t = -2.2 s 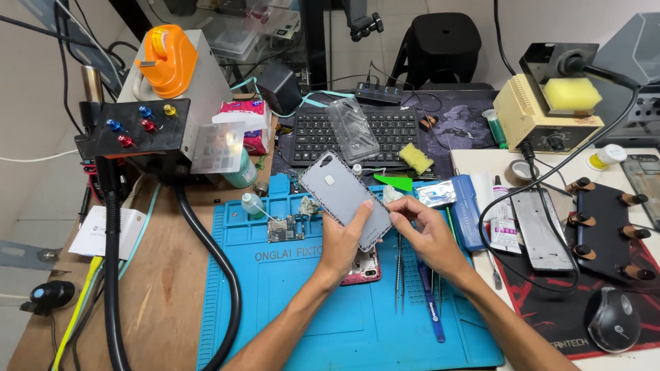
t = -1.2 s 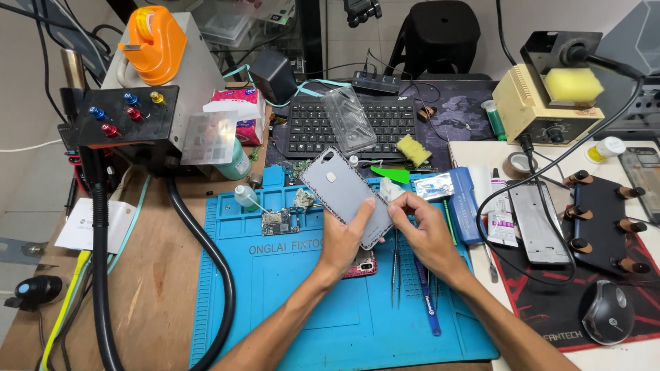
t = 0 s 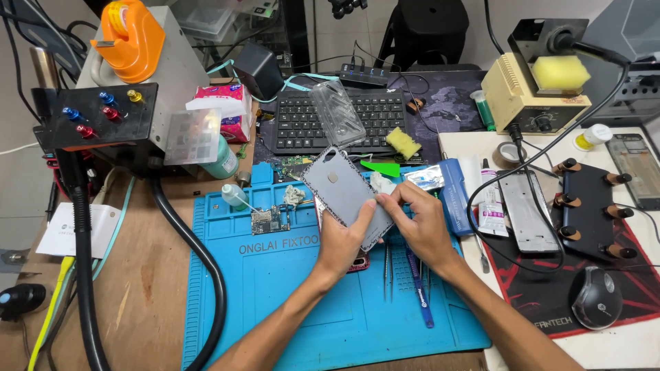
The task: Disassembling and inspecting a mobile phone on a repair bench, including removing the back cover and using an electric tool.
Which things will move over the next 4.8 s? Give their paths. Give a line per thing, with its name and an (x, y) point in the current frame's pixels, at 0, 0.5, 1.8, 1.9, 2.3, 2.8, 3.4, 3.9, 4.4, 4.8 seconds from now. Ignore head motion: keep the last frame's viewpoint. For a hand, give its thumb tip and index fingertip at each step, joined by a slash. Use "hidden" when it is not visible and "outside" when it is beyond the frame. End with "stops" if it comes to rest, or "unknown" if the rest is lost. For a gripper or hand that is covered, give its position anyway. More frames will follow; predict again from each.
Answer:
gray phone back cover: (346, 197) (333, 189) (346, 197) (350, 200) (335, 193) (350, 199) (340, 196) (350, 199) (340, 193) (346, 197)
left hand: (380, 205)/(372, 193) (361, 194)/(355, 188) (381, 205)/(375, 192) (381, 205)/(378, 196) (360, 194)/(362, 194) (382, 207)/(374, 194) (367, 198)/(364, 195) (380, 206)/(374, 197) (364, 196)/(364, 195) (375, 204)/(371, 197)
right hand: (379, 194)/(389, 215) (374, 203)/(365, 193) (384, 198)/(384, 215) (381, 198)/(384, 217) (372, 200)/(364, 198) (379, 196)/(380, 218) (377, 199)/(374, 213) (376, 197)/(378, 218) (380, 204)/(371, 208) (379, 197)/(380, 215)

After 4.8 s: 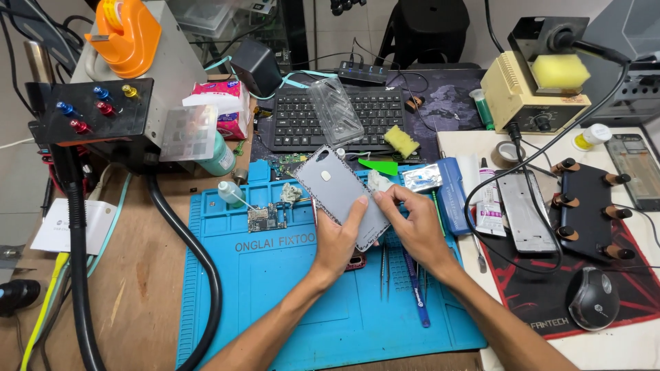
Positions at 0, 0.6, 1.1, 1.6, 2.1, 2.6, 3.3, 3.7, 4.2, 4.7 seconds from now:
gray phone back cover: (342, 196) (343, 197) (339, 198) (343, 198) (349, 188) (319, 184) (339, 197) (338, 197) (326, 189) (336, 195)
left hand: (371, 203)/(367, 196) (371, 204)/(370, 195) (367, 203)/(363, 192) (371, 204)/(371, 193) (369, 198)/(365, 217) (345, 185)/(333, 180) (359, 199)/(353, 190) (362, 199)/(358, 190) (348, 192)/(343, 185) (361, 198)/(353, 188)
right hand: (375, 196)/(376, 214) (375, 196)/(373, 210) (377, 199)/(378, 216) (375, 199)/(374, 207) (377, 201)/(384, 212) (372, 199)/(372, 198) (378, 196)/(380, 217) (377, 199)/(372, 208) (386, 189)/(374, 179) (376, 198)/(374, 211)

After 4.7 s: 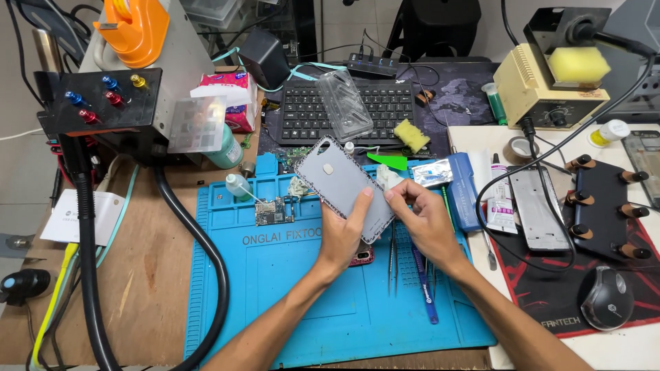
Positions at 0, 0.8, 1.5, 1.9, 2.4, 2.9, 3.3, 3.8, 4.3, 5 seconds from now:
gray phone back cover: (344, 189) (348, 183) (336, 177) (332, 180) (336, 184) (338, 187) (349, 186) (358, 198) (357, 187) (383, 159)
left hand: (371, 192)/(362, 181) (376, 191)/(367, 181) (366, 187)/(361, 179) (361, 188)/(358, 183) (359, 188)/(357, 187) (361, 188)/(361, 189) (371, 186)/(367, 186) (371, 184)/(374, 203) (368, 179)/(368, 190) (367, 182)/(363, 180)
right hand: (385, 192)/(383, 205) (385, 200)/(379, 203) (385, 201)/(370, 187) (386, 191)/(384, 191) (383, 196)/(376, 194) (388, 193)/(385, 206) (384, 194)/(377, 187) (387, 193)/(385, 210) (390, 189)/(387, 197) (413, 176)/(409, 184)

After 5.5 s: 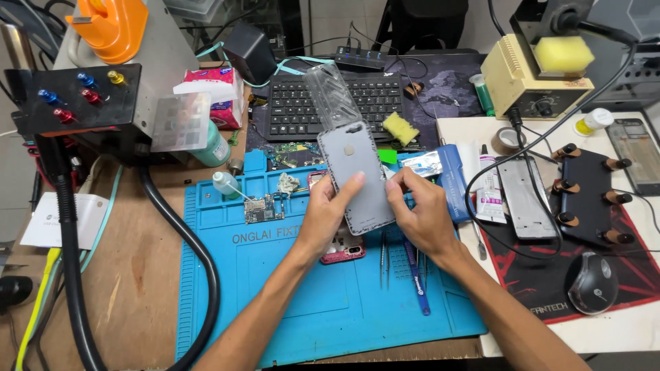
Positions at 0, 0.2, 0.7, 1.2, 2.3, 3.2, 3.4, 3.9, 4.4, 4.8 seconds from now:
gray phone back cover: (356, 177) (379, 193) (392, 204) (356, 183) (324, 172) stops
blue electric rotary tool: (455, 183) (449, 184) (461, 180) (461, 159) (421, 200) stops
left hand: (360, 171)/(367, 178) (397, 193)/(394, 204) (407, 204)/(405, 217) (375, 181)/(377, 187) (301, 150)/(349, 144) (304, 153)/(350, 150) (307, 154)/(353, 156) (302, 154)/(352, 150) (303, 154)/(353, 155) (303, 159)/(349, 156)
right hand: (391, 179)/(390, 192) (430, 162)/(420, 154) (442, 184)/(456, 144) (448, 159)/(484, 122) (400, 211)/(411, 176) stops

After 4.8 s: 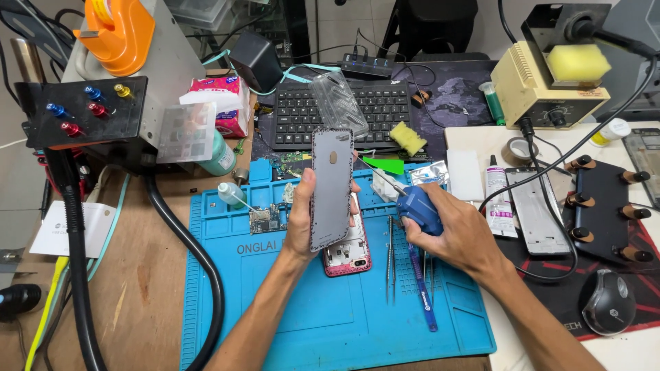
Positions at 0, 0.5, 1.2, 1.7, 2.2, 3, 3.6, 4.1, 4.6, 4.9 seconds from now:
left hand: (306, 173)/(353, 169) (307, 172)/(356, 176) (305, 174)/(352, 171) (300, 169)/(351, 167) (299, 169)/(351, 164) (296, 170)/(349, 164) (298, 171)/(345, 162) (299, 169)/(349, 170) (294, 167)/(344, 164) (294, 166)/(344, 162)

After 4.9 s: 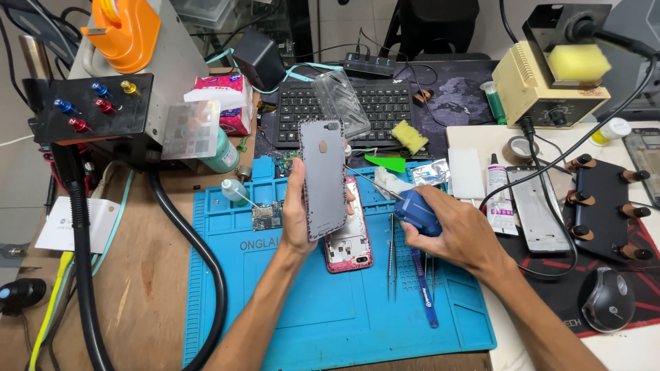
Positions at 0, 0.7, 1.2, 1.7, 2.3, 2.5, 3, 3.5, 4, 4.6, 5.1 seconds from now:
gray phone back cover: (323, 178) (321, 178) (325, 180) (318, 177) (318, 177) (319, 179) (313, 156) (327, 164) (324, 162) stops
left hand: (297, 162)/(346, 158) (293, 162)/(343, 157) (296, 164)/(345, 156) (291, 163)/(337, 150) (292, 161)/(338, 150) (291, 159)/(343, 153) (338, 167)/(338, 167) (341, 175)/(341, 191) (341, 174)/(340, 190) (340, 173)/(338, 189) (337, 171)/(334, 187)

